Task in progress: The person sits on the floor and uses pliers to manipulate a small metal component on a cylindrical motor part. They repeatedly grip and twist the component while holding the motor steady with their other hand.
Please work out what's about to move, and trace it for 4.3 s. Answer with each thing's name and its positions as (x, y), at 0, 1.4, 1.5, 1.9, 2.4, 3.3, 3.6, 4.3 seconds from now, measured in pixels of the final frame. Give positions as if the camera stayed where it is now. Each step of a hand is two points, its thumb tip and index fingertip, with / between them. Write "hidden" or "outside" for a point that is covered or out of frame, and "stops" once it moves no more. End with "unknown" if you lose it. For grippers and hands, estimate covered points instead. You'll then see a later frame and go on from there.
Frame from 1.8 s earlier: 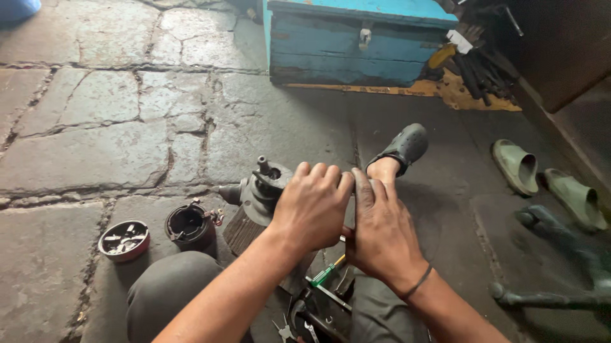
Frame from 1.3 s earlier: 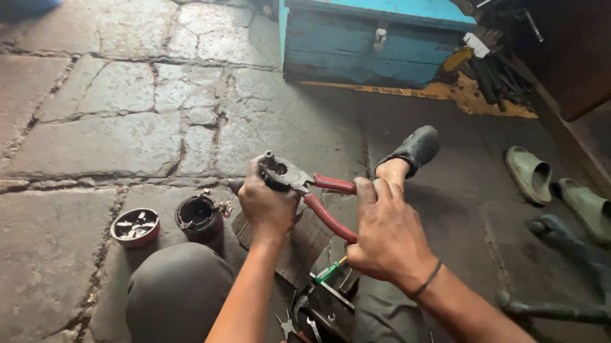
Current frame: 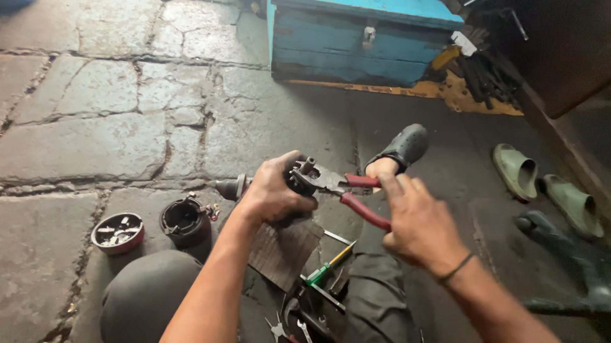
large red-handled combination pliers: (353, 191) (331, 188) (333, 185) (348, 190) (346, 193) (348, 188) (341, 193) (336, 208)
cylindrical motor part with gear and shaft: (294, 193) (283, 179) (284, 177) (294, 186) (290, 188) (296, 190) (296, 189) (293, 195)
left hand: (312, 204)/(307, 172) (300, 166)/(273, 146) (309, 172)/(275, 147) (314, 194)/(295, 151) (312, 196)/(294, 151) (315, 190)/(298, 156) (314, 185)/(310, 151) (318, 154)/(310, 165)
right hand: (392, 228)/(382, 169) (356, 235)/(364, 168) (369, 231)/(369, 166) (372, 219)/(367, 166) (368, 217)/(365, 169) (386, 224)/(371, 170) (350, 236)/(371, 173) (391, 232)/(392, 217)

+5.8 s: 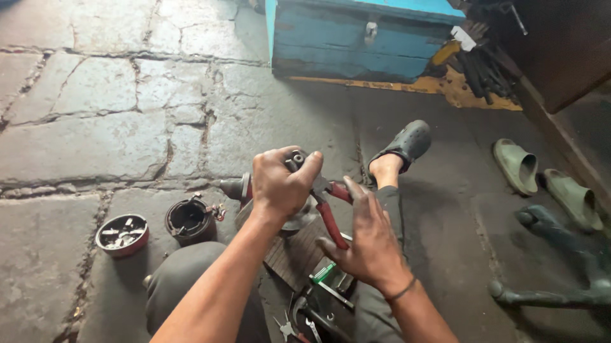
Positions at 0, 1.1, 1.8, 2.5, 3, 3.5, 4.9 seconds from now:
large red-handled combination pliers: (331, 204) (361, 198) (356, 240) (323, 232) (322, 222) (332, 216) (342, 194)
left hand: (317, 152)/(306, 171) (329, 200)/(313, 167) (324, 199)/(307, 167) (314, 180)/(300, 162) (309, 191)/(300, 156) (298, 197)/(284, 162) (312, 198)/(281, 160)
right hand: (323, 243)/(348, 177) (382, 238)/(382, 167) (387, 283)/(332, 243) (367, 280)/(295, 232) (351, 265)/(300, 225) (356, 228)/(321, 213) (352, 219)/(354, 169)

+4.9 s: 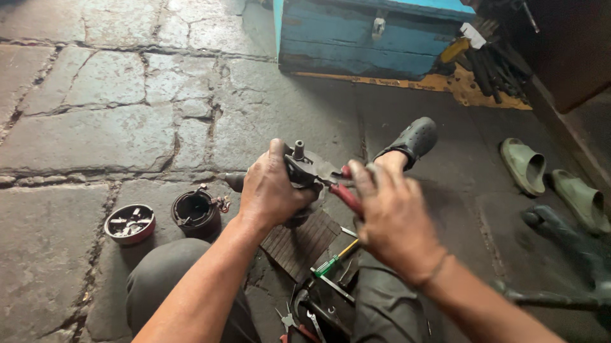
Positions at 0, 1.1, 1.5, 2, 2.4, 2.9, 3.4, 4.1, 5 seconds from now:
large red-handled combination pliers: (344, 184) (341, 187) (350, 174) (349, 177) (340, 183) (346, 182) (346, 186) stops
left hand: (315, 188)/(285, 151) (320, 184)/(307, 157) (321, 185)/(301, 149) (318, 185)/(303, 156) (317, 184)/(302, 155) (181, 154)/(134, 99) (320, 174)/(304, 146) (318, 186)/(309, 159) (315, 181)/(293, 153)
right hand: (354, 208)/(357, 159) (346, 198)/(343, 158) (364, 188)/(353, 154) (370, 199)/(350, 155) (357, 203)/(345, 160) (354, 192)/(350, 161) (359, 205)/(354, 164) (354, 193)/(343, 156) (359, 214)/(348, 163)

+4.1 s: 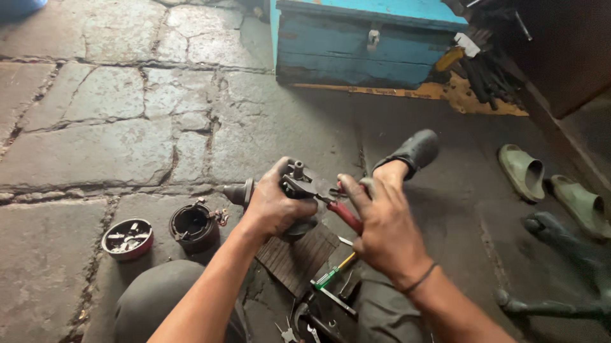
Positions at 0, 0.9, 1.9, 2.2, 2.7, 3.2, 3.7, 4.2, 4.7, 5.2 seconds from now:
large red-handled combination pliers: (341, 202) (342, 207) (345, 206) (352, 202) (344, 195) (343, 191) (340, 198) (332, 223) (333, 205) (328, 195)
cylindrical motor part with gear and shaft: (295, 202) (293, 200) (298, 200) (298, 194) (291, 198) (292, 200) (292, 200) (288, 206) (287, 192) (286, 188)
left hand: (316, 205)/(306, 177) (313, 200)/(290, 171) (315, 211)/(303, 169) (319, 200)/(286, 169) (310, 203)/(296, 176) (306, 206)/(296, 179) (308, 207)/(300, 179) (302, 198)/(284, 178) (306, 182)/(286, 162) (302, 176)/(280, 155)
right hand: (353, 213)/(340, 175) (359, 236)/(346, 184) (346, 211)/(343, 177) (362, 222)/(359, 180) (364, 216)/(347, 173) (365, 212)/(345, 172) (355, 219)/(339, 176) (343, 255)/(345, 199) (349, 250)/(347, 182) (349, 235)/(344, 170)

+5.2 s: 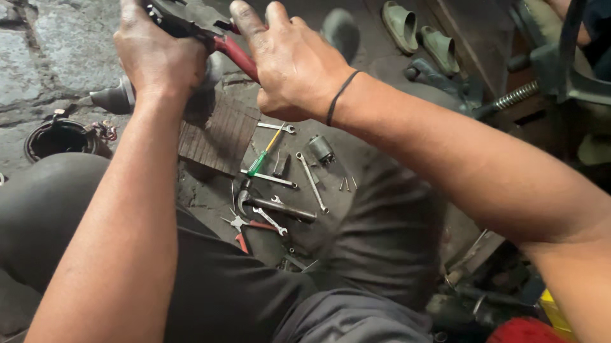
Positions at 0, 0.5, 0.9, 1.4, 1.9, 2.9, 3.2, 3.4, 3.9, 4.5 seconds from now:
large red-handled combination pliers: (232, 39) (235, 57) (231, 53) (243, 25) (238, 27) (229, 30) (241, 33) (249, 28) (246, 30) (253, 14)
cylindrical motor part with gear and shaft: (186, 55) (194, 71) (198, 89) (202, 78) (190, 60) (184, 57) (179, 53) (175, 54) (187, 60) (193, 65)
left hand: (200, 36)/(159, 8) (196, 47)/(164, 31) (211, 77)/(205, 55) (218, 83)/(201, 48) (208, 69)/(192, 42) (206, 54)/(180, 33) (200, 51)/(180, 29) (195, 48)/(177, 29) (159, 28)/(184, 27) (159, 23)/(185, 32)
right hand: (271, 84)/outside (275, 101)/(236, 15) (261, 77)/(217, 21) (271, 37)/outside (239, 40)/(223, 3) (246, 47)/outside (265, 65)/(221, 13) (266, 60)/(232, 11) (270, 59)/(234, 12) (276, 40)/outside

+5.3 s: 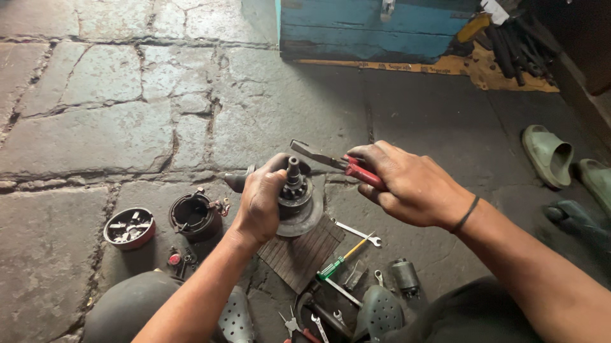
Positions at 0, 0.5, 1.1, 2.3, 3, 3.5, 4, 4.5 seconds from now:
large red-handled combination pliers: (355, 169) (353, 170) (344, 204) (354, 204) (357, 187) (357, 188) (354, 192) (356, 174)
cylindrical motor part with gear and shaft: (295, 202) (282, 197) (278, 198) (284, 198) (280, 197) (278, 193) (282, 196) (286, 197)
left hand: (281, 172)/(302, 173) (264, 164)/(288, 168) (258, 166)/(284, 166) (267, 165)/(291, 169) (262, 169)/(285, 168) (269, 168)/(281, 162) (259, 157)/(289, 164) (260, 154)/(289, 162)
right hand: (365, 187)/(354, 154) (360, 191)/(348, 159) (351, 225)/(350, 226) (350, 226)/(353, 226) (350, 205)/(354, 210) (353, 213)/(358, 201) (353, 217)/(343, 183) (364, 195)/(355, 149)

